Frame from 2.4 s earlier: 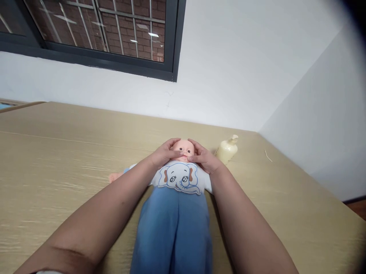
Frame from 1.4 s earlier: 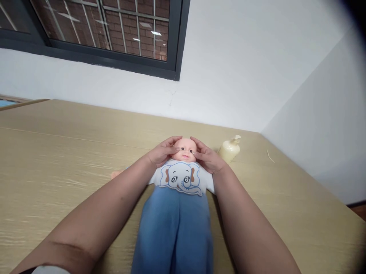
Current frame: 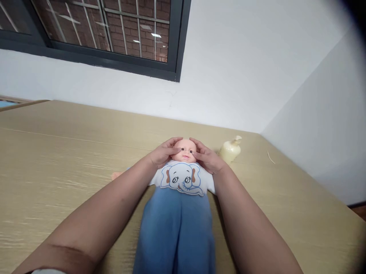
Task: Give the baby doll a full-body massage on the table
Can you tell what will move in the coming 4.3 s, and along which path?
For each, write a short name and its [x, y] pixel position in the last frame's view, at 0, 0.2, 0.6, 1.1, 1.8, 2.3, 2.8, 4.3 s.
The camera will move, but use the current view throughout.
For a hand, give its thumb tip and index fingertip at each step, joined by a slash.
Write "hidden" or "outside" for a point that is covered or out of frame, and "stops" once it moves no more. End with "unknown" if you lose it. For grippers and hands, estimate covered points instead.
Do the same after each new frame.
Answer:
baby doll in blue and white outfit: [180, 201] [179, 200] [180, 200] [178, 200] [178, 199] [178, 199] [178, 196] [178, 187]
left hand: [183, 151]/[183, 140] [186, 157]/[185, 141] [185, 149]/[184, 141] [185, 148]/[185, 141] [186, 149]/[185, 141] [185, 144]/[182, 141] [182, 143]/[182, 141] [180, 143]/[180, 142]
right hand: [192, 154]/[190, 139] [189, 159]/[189, 140] [189, 154]/[189, 139] [190, 151]/[189, 140] [189, 151]/[188, 140] [189, 145]/[187, 139] [190, 148]/[188, 139] [189, 148]/[187, 140]

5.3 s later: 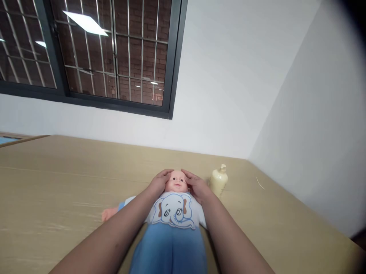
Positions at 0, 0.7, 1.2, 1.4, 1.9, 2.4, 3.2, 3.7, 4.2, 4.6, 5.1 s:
baby doll in blue and white outfit: [172, 227] [172, 232] stops

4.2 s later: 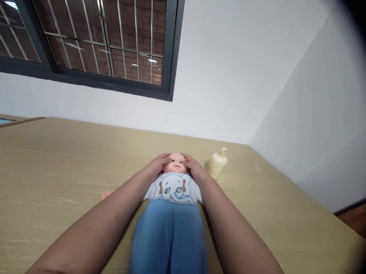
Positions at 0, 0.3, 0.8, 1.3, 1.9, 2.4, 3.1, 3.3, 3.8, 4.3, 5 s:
baby doll in blue and white outfit: [172, 209] [172, 208] [172, 208] [172, 208] [172, 207] [173, 208] [174, 203] [173, 202] [170, 202] stops
left hand: [174, 160]/[175, 156] [178, 159]/[174, 158] [174, 158]/[174, 157] [173, 160]/[175, 155] [177, 158]/[173, 156] [175, 169]/[173, 156] [175, 165]/[175, 157] [174, 163]/[174, 155] [172, 161]/[171, 154] [175, 166]/[171, 152] [173, 163]/[173, 153]
right hand: [181, 162]/[180, 155] [178, 161]/[180, 157] [182, 159]/[180, 155] [182, 163]/[181, 155] [177, 161]/[179, 155] [175, 173]/[178, 155] [181, 166]/[180, 153] [183, 164]/[181, 153] [179, 162]/[182, 151] [175, 167]/[182, 151] [182, 164]/[182, 154]

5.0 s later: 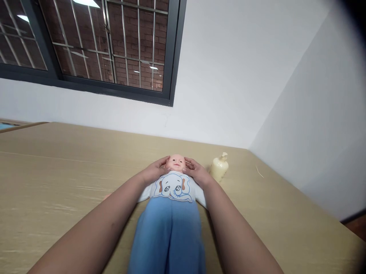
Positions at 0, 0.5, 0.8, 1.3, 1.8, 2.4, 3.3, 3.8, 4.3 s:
left hand: [174, 168]/[174, 158] [177, 169]/[174, 158] [179, 171]/[175, 158] [174, 167]/[173, 158] [170, 159]/[174, 158] [177, 169]/[175, 158] stops
right hand: [182, 169]/[183, 159] [179, 168]/[182, 158] [175, 171]/[181, 157] [181, 170]/[179, 157] [182, 163]/[181, 157] [178, 170]/[177, 158] [179, 169]/[180, 157] [179, 170]/[179, 157] [181, 166]/[183, 157]

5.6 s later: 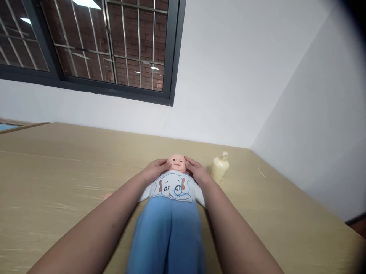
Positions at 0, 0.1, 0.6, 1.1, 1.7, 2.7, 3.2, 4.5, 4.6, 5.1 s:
left hand: [174, 164]/[175, 164] [175, 167]/[175, 164] [179, 172]/[177, 161] [177, 170]/[176, 160] [176, 169]/[176, 160] [172, 164]/[176, 161] [173, 155]/[171, 153] [198, 144]/[205, 149] [189, 143]/[197, 148] [154, 138]/[169, 143]
right hand: [184, 163]/[183, 156] [182, 164]/[182, 156] [175, 173]/[179, 157] [178, 171]/[179, 157] [179, 168]/[178, 158] [185, 164]/[181, 159] [196, 152]/[195, 157] [225, 151]/[221, 145] [219, 147]/[215, 140] [145, 197]/[154, 153]

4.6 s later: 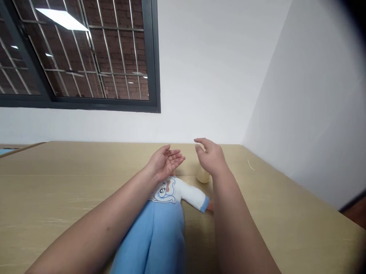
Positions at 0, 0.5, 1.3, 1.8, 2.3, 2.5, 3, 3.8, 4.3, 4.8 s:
left hand: [170, 146]/[178, 150] [137, 146]/[151, 149] [136, 149]/[150, 150] [141, 149]/[156, 151] [130, 147]/[146, 148] [137, 149]/[154, 150] [129, 148]/[145, 149] [154, 159]/[154, 162] [152, 176]/[150, 183] [152, 176]/[154, 184]
right hand: [197, 147]/[194, 141] [125, 201]/[135, 160] [130, 190]/[141, 163] [122, 193]/[139, 160] [107, 210]/[129, 165] [112, 207]/[134, 162] [115, 208]/[135, 167] [147, 175]/[146, 167] [132, 264]/[118, 250] [153, 213]/[150, 190]

